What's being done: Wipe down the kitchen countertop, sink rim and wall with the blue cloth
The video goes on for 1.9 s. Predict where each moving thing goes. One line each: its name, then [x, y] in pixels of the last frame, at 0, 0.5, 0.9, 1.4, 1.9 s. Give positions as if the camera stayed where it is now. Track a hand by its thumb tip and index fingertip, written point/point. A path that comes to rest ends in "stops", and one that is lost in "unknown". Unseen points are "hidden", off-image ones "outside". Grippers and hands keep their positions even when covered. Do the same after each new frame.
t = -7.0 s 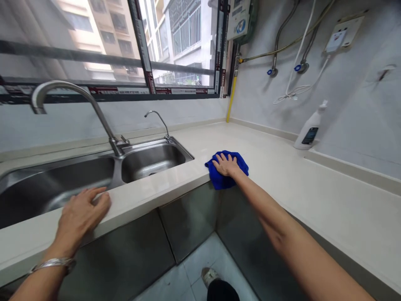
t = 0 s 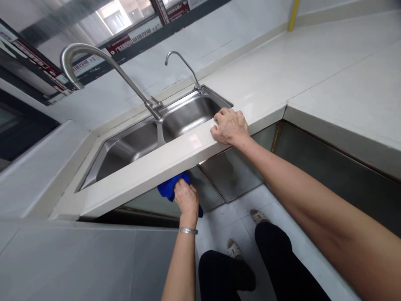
blue cloth: hidden hidden [195, 176] [202, 173] [219, 163]

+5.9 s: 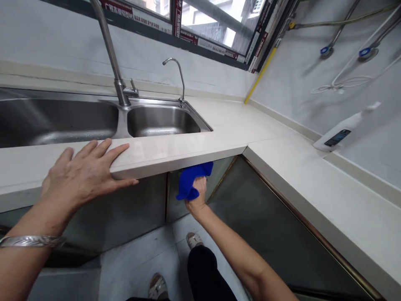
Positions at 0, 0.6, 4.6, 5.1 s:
blue cloth: [194, 179] [180, 184] hidden hidden
right hand: [187, 181]/[182, 175] [180, 185]/[177, 190] unknown

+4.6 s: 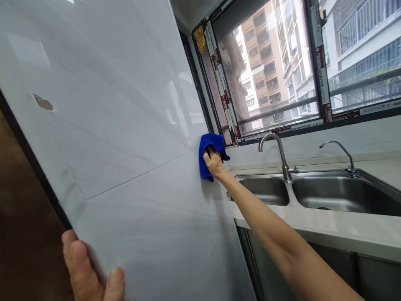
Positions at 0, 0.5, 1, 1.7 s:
blue cloth: [212, 155] [220, 193] [199, 189] [91, 170]
right hand: [202, 150]/[200, 147] [217, 187]/[214, 183] unknown

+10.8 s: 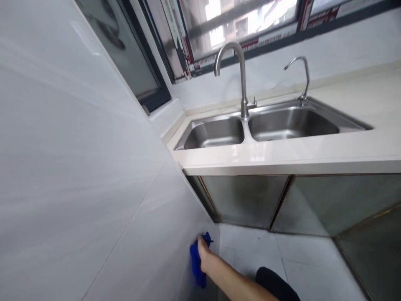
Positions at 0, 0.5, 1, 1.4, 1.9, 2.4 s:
blue cloth: hidden [176, 205] [147, 152] outside hidden hidden

